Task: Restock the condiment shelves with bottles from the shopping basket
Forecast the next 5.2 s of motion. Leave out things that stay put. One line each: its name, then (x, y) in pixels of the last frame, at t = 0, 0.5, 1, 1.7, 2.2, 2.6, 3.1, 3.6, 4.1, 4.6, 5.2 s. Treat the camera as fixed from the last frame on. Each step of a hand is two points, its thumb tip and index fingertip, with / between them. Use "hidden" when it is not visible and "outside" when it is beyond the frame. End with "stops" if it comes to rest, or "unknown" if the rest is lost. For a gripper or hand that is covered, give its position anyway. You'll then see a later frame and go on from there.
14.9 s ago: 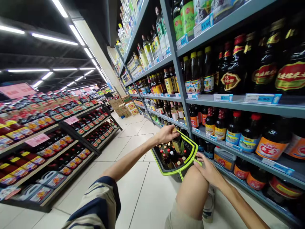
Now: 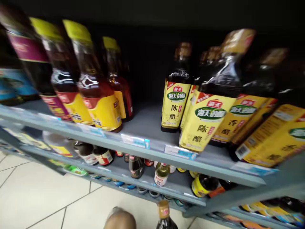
dark vinegar bottle with yellow label: hidden hidden hidden hidden hidden hidden (166, 97) (168, 104) stops

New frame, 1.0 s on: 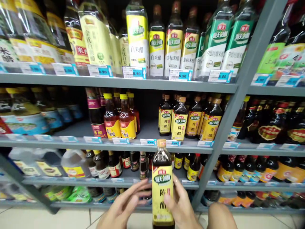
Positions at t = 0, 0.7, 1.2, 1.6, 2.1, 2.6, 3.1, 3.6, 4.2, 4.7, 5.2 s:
dark vinegar bottle with yellow label: (163, 188) (160, 152) (162, 122) (163, 112) (162, 120) (162, 122) stops
right hand: (165, 199)/(163, 177) (171, 157)/(166, 146) (168, 128)/(168, 114) (164, 115)/(163, 95) (165, 116)/(165, 104) (181, 120)/(184, 110) (180, 136)/(183, 130) (178, 145)/(178, 144) (178, 144)/(177, 143) (178, 136)/(179, 128) (177, 138)/(179, 128)

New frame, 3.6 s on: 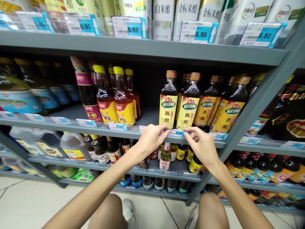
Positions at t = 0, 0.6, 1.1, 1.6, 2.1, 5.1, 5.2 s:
left hand: (170, 131)/(171, 130) (170, 129)/(169, 131) (167, 122)/(163, 123) (167, 123)/(164, 122) unknown
right hand: (185, 132)/(184, 131) (186, 131)/(184, 130) (186, 122)/(188, 114) (185, 124)/(188, 113) (186, 109)/(189, 99) (184, 117)/(185, 109) (183, 124)/(184, 113)

